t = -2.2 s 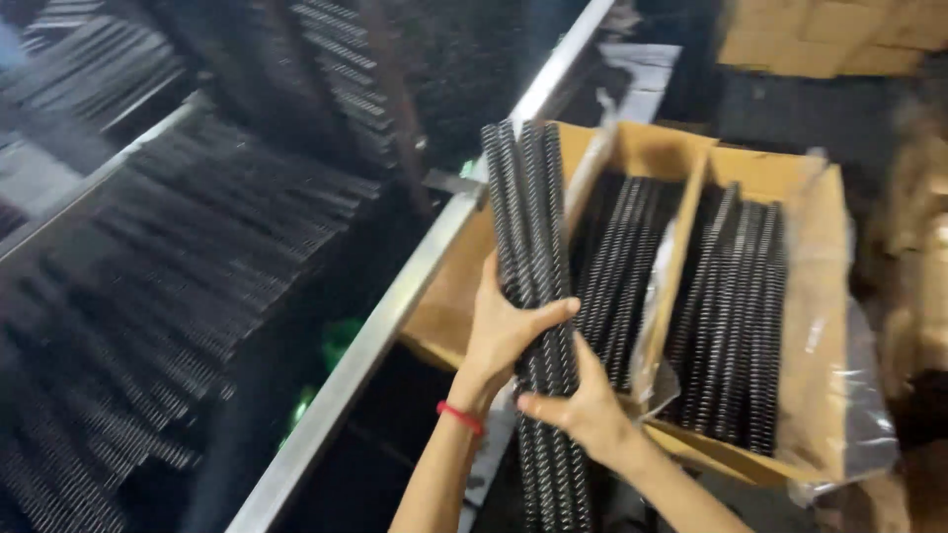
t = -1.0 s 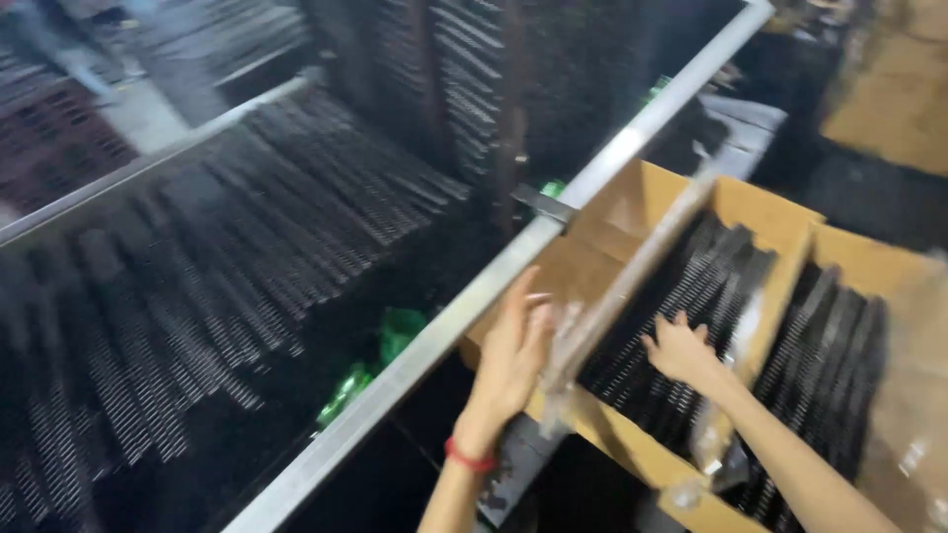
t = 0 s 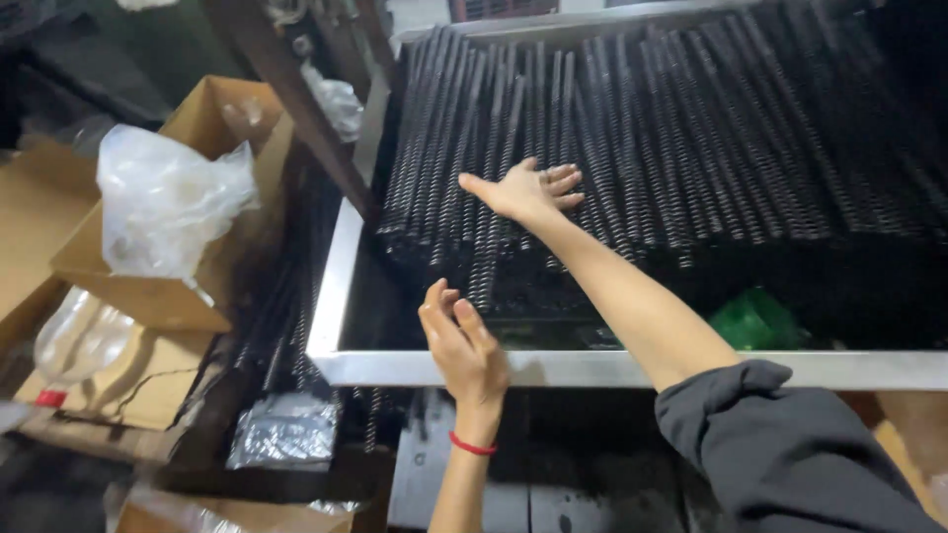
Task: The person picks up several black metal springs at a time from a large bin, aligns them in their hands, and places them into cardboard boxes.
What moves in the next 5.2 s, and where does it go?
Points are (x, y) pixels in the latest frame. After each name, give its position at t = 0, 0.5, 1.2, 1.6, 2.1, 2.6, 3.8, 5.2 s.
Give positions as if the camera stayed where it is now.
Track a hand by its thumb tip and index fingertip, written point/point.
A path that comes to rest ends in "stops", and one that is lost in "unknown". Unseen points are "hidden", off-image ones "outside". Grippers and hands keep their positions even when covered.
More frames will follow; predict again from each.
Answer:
bundle of black metal springs: (515, 155) (515, 155) (471, 158) (488, 151) (482, 153) (545, 262) (660, 415) (675, 451)
left hand: (457, 304)/(442, 282) (436, 310)/(427, 290) (441, 312)/(434, 293) (444, 308)/(432, 288) (437, 318)/(428, 296) (459, 282)/(468, 268) (733, 448)/(681, 348) (680, 482)/(649, 441)
right hand: (458, 175)/(538, 162) (401, 175)/(486, 133) (440, 192)/(515, 133) (457, 196)/(529, 160) (518, 202)/(472, 175) (543, 226)/(529, 255) (610, 450)/(690, 312) (612, 452)/(626, 414)

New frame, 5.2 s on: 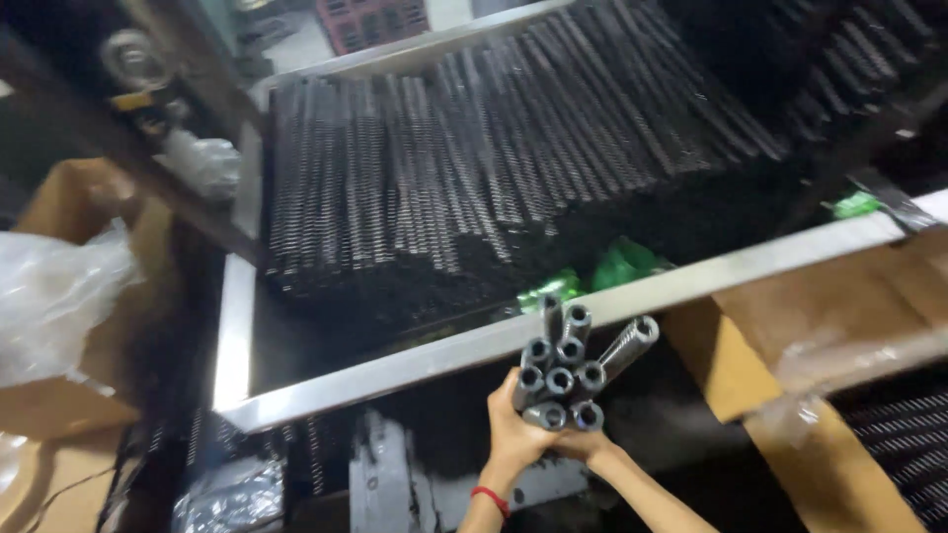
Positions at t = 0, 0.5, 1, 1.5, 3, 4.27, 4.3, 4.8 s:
bundle of black metal springs: (566, 388) (822, 356) outside (855, 292) hidden hidden hidden hidden
left hand: (573, 412)/(545, 387) (883, 411)/(831, 336) (904, 358)/(870, 300) (786, 338)/(777, 312) (352, 308)/(336, 297) (389, 312)/(354, 305) stops
right hand: (526, 409)/(534, 373) (761, 380)/(778, 363) (917, 280)/(937, 256) (847, 262)/(906, 265) (385, 204)/(451, 158) (389, 205)/(455, 168) stops

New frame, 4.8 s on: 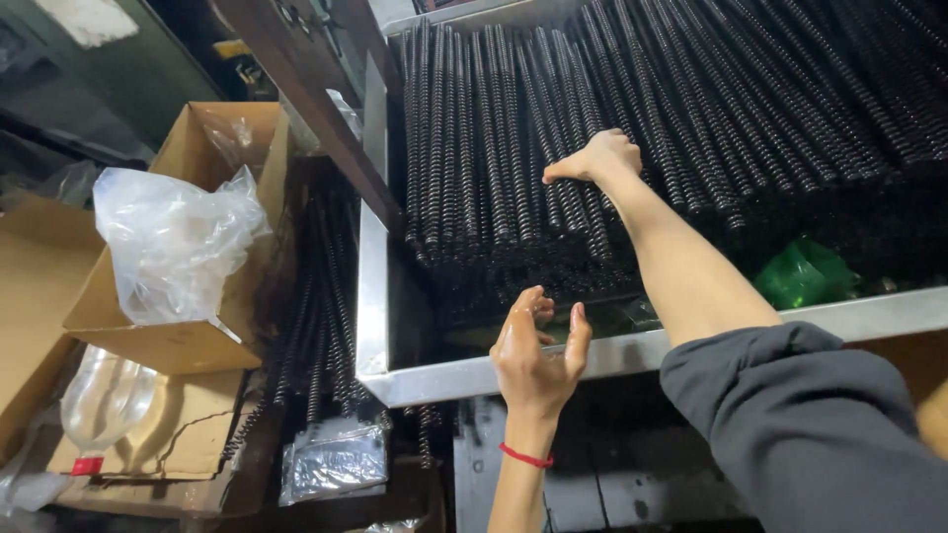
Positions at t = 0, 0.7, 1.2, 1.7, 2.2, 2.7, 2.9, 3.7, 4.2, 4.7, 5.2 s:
bundle of black metal springs: (575, 145) (577, 170) (589, 185) (609, 190) (667, 242) (742, 362) (740, 311) (782, 403) (737, 387) (754, 381) (765, 467)
left hand: (576, 307)/(539, 290) (563, 297)/(537, 281) (559, 299)/(539, 283) (559, 298)/(538, 281) (559, 294)/(544, 290) (773, 278)/(724, 265) (854, 358)/(735, 260) (895, 449)/(805, 328) (877, 455)/(780, 377) (885, 465)/(810, 368) (828, 450)/(804, 404)
right hand: (541, 177)/(616, 141) (551, 208)/(610, 160) (566, 247)/(629, 181) (588, 238)/(626, 197) (663, 210)/(634, 229) (760, 507)/(735, 395) (713, 479)/(746, 323) (733, 478)/(767, 287) (731, 475)/(716, 313) (742, 482)/(696, 335) (749, 483)/(674, 350)

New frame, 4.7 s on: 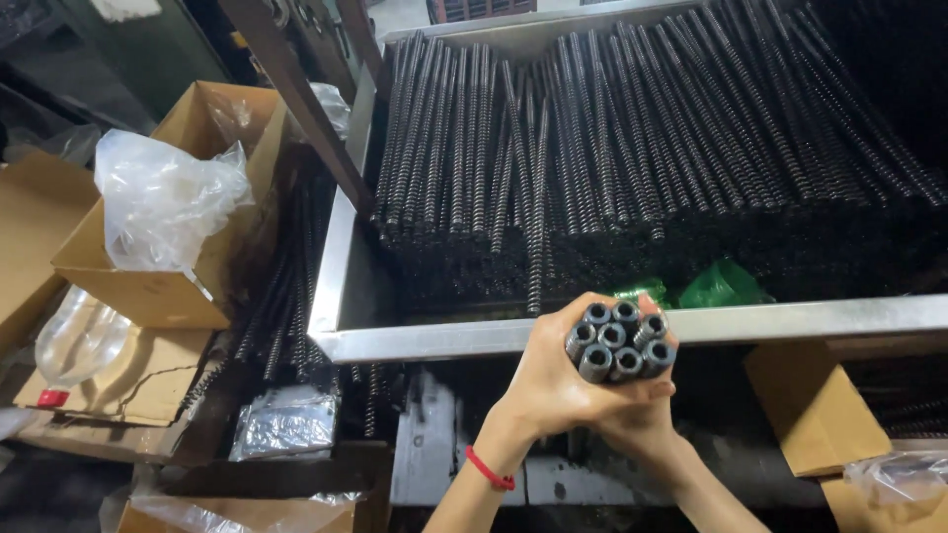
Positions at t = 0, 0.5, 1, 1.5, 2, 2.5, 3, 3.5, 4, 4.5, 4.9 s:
bundle of black metal springs: (616, 348) (570, 380) (539, 397) (533, 382) (561, 370) (580, 339) (617, 335) (608, 353) (603, 350) outside outside
pair of black metal springs: (536, 210) (536, 210) (539, 214) (616, 222) (674, 251) (635, 322) (663, 316) (651, 331) hidden hidden hidden
left hand: (666, 394)/(637, 327) (618, 374)/(605, 339) (587, 381)/(559, 367) (585, 370)/(557, 353) (630, 361)/(606, 346) (645, 364)/(568, 265) (676, 353)/(618, 249) (664, 358)/(581, 246) (649, 385)/(606, 344) outside (886, 463)/(920, 445)
right hand: (617, 445)/(598, 321) (620, 445)/(576, 331) (528, 248)/(559, 210) (571, 182)/(571, 192) (627, 273)/(629, 225) (610, 361)/(577, 331) (604, 368)/(587, 341) (559, 385)/(552, 352) (581, 422)/(581, 382) (902, 505)/(940, 456) outside

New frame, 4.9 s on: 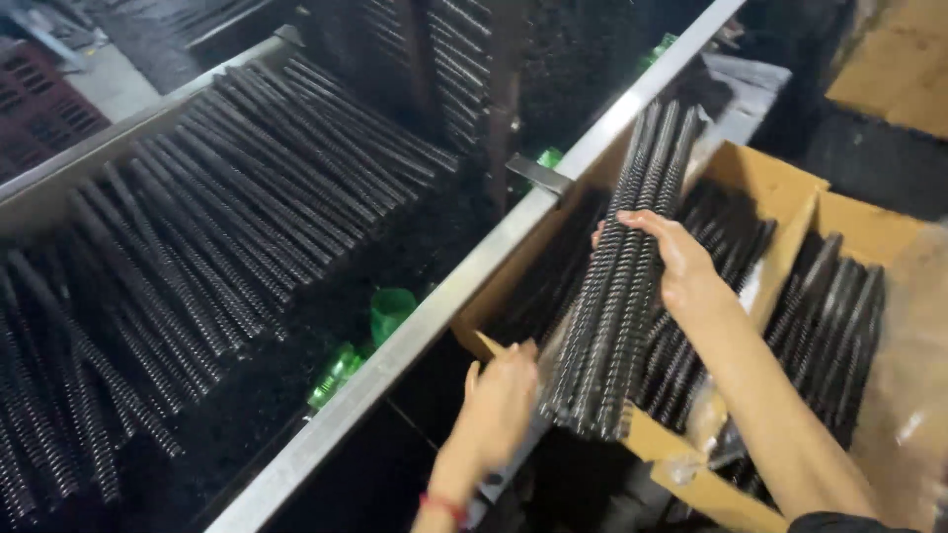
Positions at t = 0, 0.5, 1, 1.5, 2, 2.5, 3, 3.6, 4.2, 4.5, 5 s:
bundle of black metal springs: (625, 274) (586, 245) (577, 268) hidden hidden hidden hidden hidden hidden hidden hidden
bundle of black metal springs: hidden hidden hidden hidden (201, 261) (201, 261) (207, 269) (231, 306) (221, 316) (217, 317) (216, 399)
left hand: (529, 391)/(539, 356) (541, 480)/(536, 430) (271, 511)/(262, 495) outside outside outside outside outside outside outside outside
right hand: (621, 221)/(611, 222) (575, 217)/(578, 219) (590, 202)/(599, 192) (185, 311)/(227, 272) (156, 343)/(219, 255) (161, 340)/(218, 261) (195, 339)/(225, 272) (222, 379)/(262, 296) (229, 414)/(235, 301) (226, 404)/(237, 316) (170, 454)/(183, 460)

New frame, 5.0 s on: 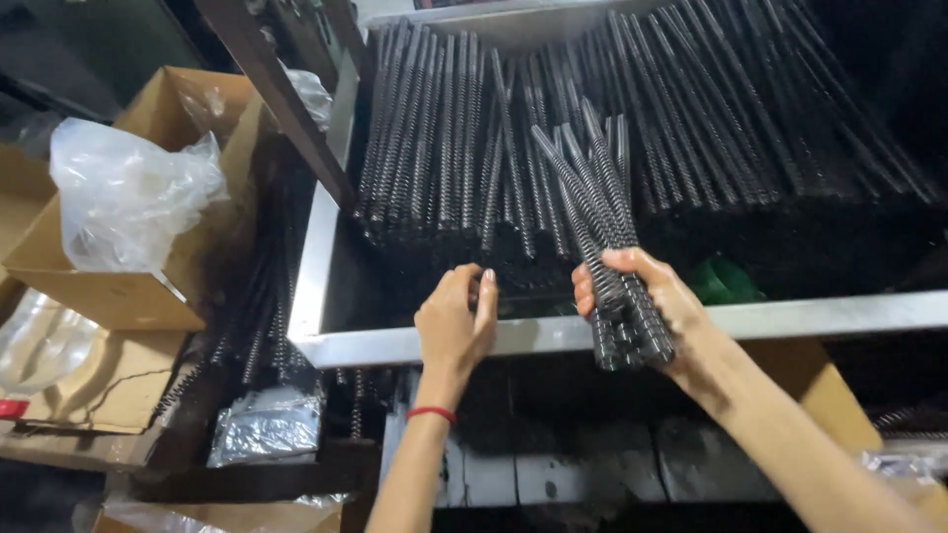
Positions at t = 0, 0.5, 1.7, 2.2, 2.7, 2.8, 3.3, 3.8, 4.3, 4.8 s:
bundle of black metal springs: (607, 244) (639, 291) (642, 322) (637, 321) (614, 333) (614, 337) (579, 358) (546, 367) (555, 337) (599, 322)
single black metal spring: hidden hidden hidden hidden (613, 185) (613, 185) (613, 185) (634, 306) (578, 314) (640, 327)
left hand: (490, 275)/(480, 274) (665, 223)/(638, 232) (724, 414)/(662, 330) (719, 367)/(665, 286) (683, 376)/(632, 312) (682, 380)/(636, 305) (644, 327)/(613, 342) (603, 341)/(570, 357) (637, 376)/(517, 266) (658, 384)/(591, 264)
right hand: (601, 259)/(586, 269) (633, 354)/(649, 300) (622, 396)/(678, 284) (620, 356)/(673, 253) (601, 294)/(626, 235) (598, 278)/(621, 226) (600, 234)/(647, 176) (607, 207)/(599, 232) (580, 338)/(551, 308) (544, 433)/(527, 383)

